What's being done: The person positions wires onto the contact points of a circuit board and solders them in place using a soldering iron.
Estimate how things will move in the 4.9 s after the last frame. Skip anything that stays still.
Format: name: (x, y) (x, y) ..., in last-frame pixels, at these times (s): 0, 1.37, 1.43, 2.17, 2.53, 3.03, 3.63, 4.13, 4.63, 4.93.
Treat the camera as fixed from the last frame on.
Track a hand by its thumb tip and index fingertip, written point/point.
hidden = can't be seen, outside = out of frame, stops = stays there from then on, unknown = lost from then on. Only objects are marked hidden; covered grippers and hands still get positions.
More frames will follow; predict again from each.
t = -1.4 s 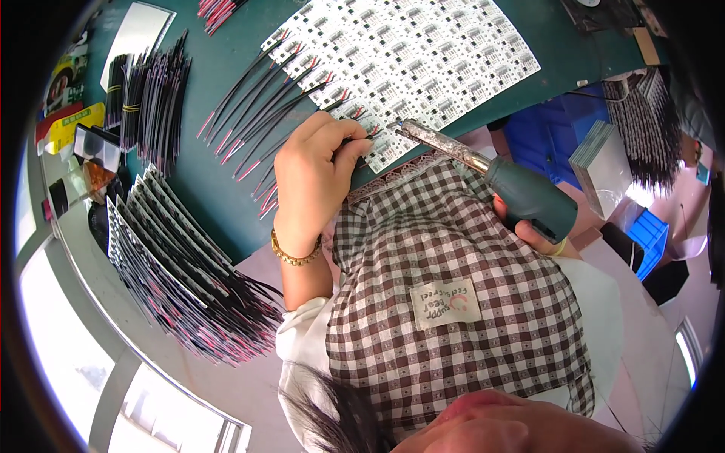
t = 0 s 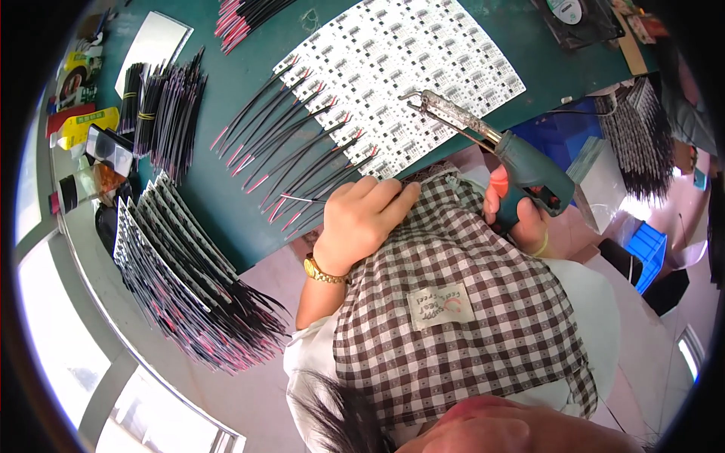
dark green soldering gun: (519, 159) (493, 203) (493, 202) (510, 201) (497, 207) (511, 210) (495, 212) (518, 173) (507, 36) (489, 21)
white circuit board panel: (401, 77) (401, 77) (401, 77) (401, 77) (401, 77) (401, 77) (401, 77) (401, 77) (391, 63) (386, 54)
black wire with red ends: (314, 200) (316, 216) (315, 217) (311, 210) (310, 208) (317, 207) (312, 209) (312, 207) (320, 216) (325, 222)
left hand: (395, 208)/(411, 194) (374, 179)/(378, 167) (376, 180)/(377, 167) (367, 185)/(380, 165) (359, 182)/(381, 166) (367, 183)/(381, 165) (367, 185)/(381, 168) (373, 187)/(385, 167) (385, 202)/(339, 128) (338, 133)/(291, 92)
right hand: (526, 203)/(492, 171) (494, 242)/(494, 220) (493, 242)/(493, 221) (517, 242)/(505, 207) (497, 247)/(494, 219) (496, 250)/(493, 224) (498, 251)/(494, 225) (521, 221)/(490, 182) (518, 73)/(477, 57) (490, 58)/(463, 43)

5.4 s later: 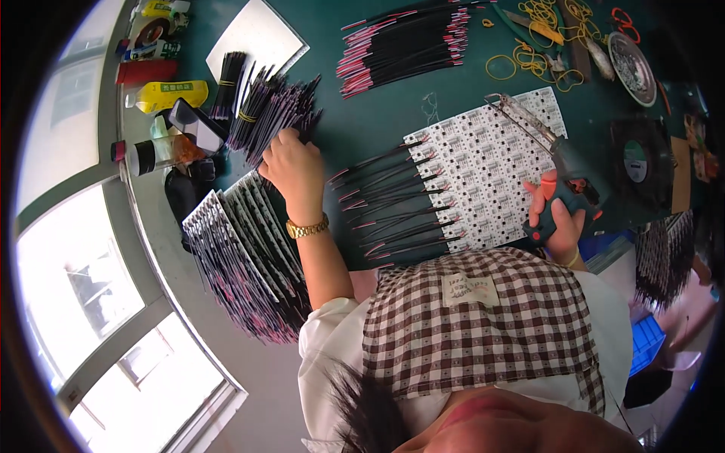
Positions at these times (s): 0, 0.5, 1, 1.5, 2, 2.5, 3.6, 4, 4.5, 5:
dark green soldering gun: (568, 164) (564, 169) (539, 158) (534, 154) (533, 147) (588, 148) (684, 322) (703, 281) hidden hidden
handful of black wires with purple tips: (292, 127) (295, 127) (218, 183) (288, 143) (356, 136) (387, 131) (362, 133) (367, 136) (374, 140) (378, 136)
left hand: (305, 145)/(292, 139) (314, 148)/(303, 142) (221, 165)/(219, 163) (292, 124)/(279, 118) (373, 130)/(364, 129) (402, 131)/(391, 130) (380, 130)/(369, 126) (382, 135)/(370, 130) (387, 139)/(377, 132) (389, 138)/(379, 131)
right hand: (556, 200)/(546, 172) (541, 208)/(538, 179) (524, 199)/(517, 173) (518, 197)/(512, 170) (521, 189)/(514, 164) (558, 185)/(553, 149) (672, 323)/(676, 302) (701, 283)/(700, 257) unknown

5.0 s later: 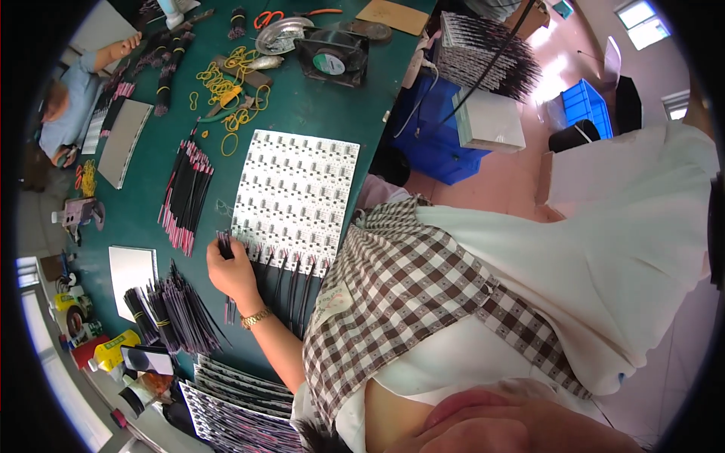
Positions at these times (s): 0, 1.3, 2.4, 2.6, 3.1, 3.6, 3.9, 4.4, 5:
dark green soldering gun: hidden (339, 184) (332, 178) (335, 181) (334, 185) (318, 157) (326, 166) (335, 180) (341, 193)
handful of black wires with purple tips: (225, 247) (238, 250) (234, 244) (234, 241) (238, 242) (231, 249) (195, 294) (249, 257) (253, 250)
left hand: (232, 240)/(223, 242) (245, 241)/(239, 244) (246, 239)/(241, 241) (245, 238)/(242, 240) (246, 238)/(242, 237) (234, 246)/(229, 244) (193, 282)/(183, 281) (256, 247)/(251, 252) (259, 240)/(254, 247)

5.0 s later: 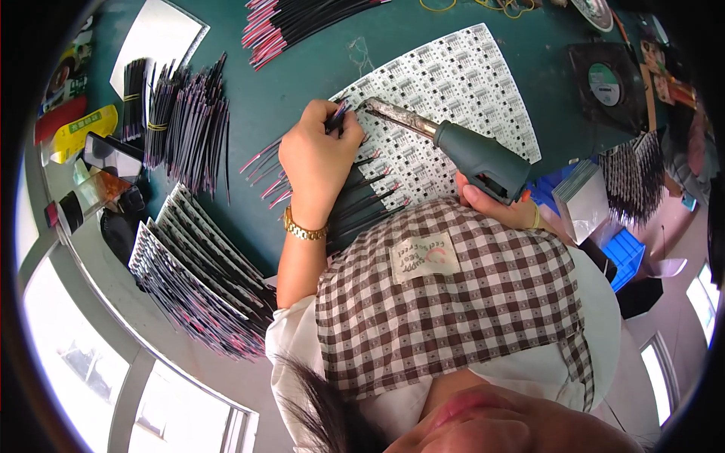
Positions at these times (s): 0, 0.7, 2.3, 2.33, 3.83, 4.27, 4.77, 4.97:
handful of black wires with purple tips: (334, 120) (328, 113) (230, 196) (223, 205) (104, 183) (122, 208) (179, 147) (177, 139)
left hand: (350, 116)/(337, 118) (344, 115)/(332, 113) (239, 158)/(224, 157) (223, 172)/(206, 173) (77, 209)/(87, 181) (97, 208)/(66, 217) (167, 137)/(130, 139) (173, 136)/(132, 131)
right hand: (460, 200)/(456, 189) (459, 199)/(456, 189) (468, 184)/(446, 162) (467, 183)/(446, 162) (463, 187)/(445, 159) (462, 188)/(443, 162) (456, 197)/(441, 171) (458, 196)/(443, 171)

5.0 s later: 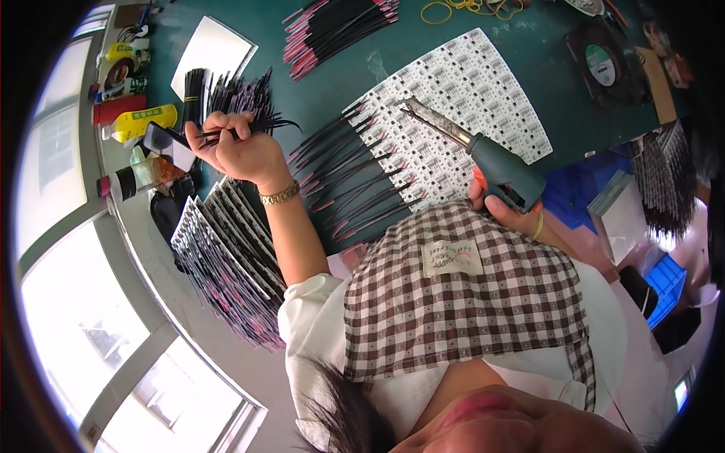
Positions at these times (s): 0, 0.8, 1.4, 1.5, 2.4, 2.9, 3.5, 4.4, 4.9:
dark green soldering gun: (491, 157) (501, 157) (500, 161) (501, 159) (482, 171) (481, 170) (478, 164) (520, 159) (532, 191)
handful of black wires with purple tips: (230, 133) (283, 85) (123, 174) (146, 137) (373, 129) (372, 127) (366, 124) (337, 117) (369, 144)
left hand: (226, 130)/(189, 122) (289, 83)/(288, 67) (128, 158)/(133, 149) (159, 134)/(156, 129) (389, 130)/(378, 128) (387, 131)/(375, 124) (382, 128)/(369, 126) (349, 125)/(343, 115) (379, 143)/(377, 138)
right hand: (486, 202)/(473, 178) (492, 201)/(479, 175) (491, 207)/(477, 178) (491, 207)/(478, 178) (477, 216)/(475, 204) (484, 216)/(476, 200) (480, 218)/(477, 197) (521, 202)/(496, 172) (519, 236)/(498, 196)

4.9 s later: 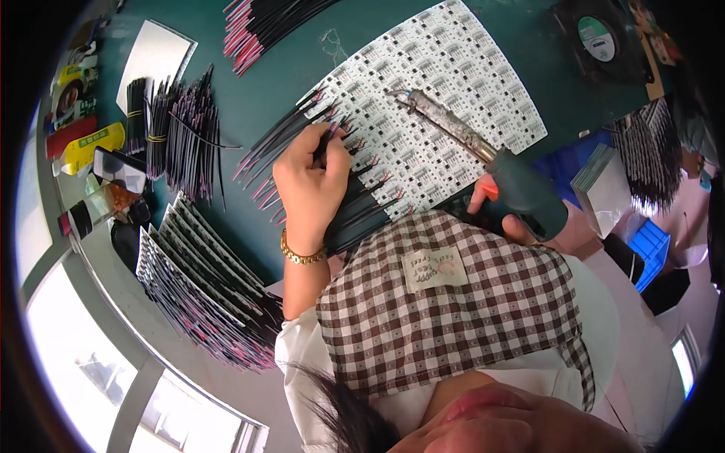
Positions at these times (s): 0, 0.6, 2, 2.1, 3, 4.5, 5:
dark green soldering gun: (513, 178) (483, 171) (468, 170) (468, 171) (502, 173) (472, 183) (478, 184)
handful of black wires with purple tips: (325, 140) (334, 141) (337, 133) (338, 133) (290, 143) (348, 151) (353, 150)
left hand: (336, 138)/(334, 132) (350, 141)/(340, 138) (353, 137)/(345, 136) (354, 138)/(346, 136) (298, 142)/(286, 129) (363, 152)/(353, 150) (365, 150)/(356, 147)
right hand: (503, 229)/(475, 185) (485, 220)/(469, 195) (475, 217)/(461, 195) (473, 219)/(461, 198) (497, 217)/(474, 182) (471, 226)/(465, 212) (476, 227)/(468, 209)

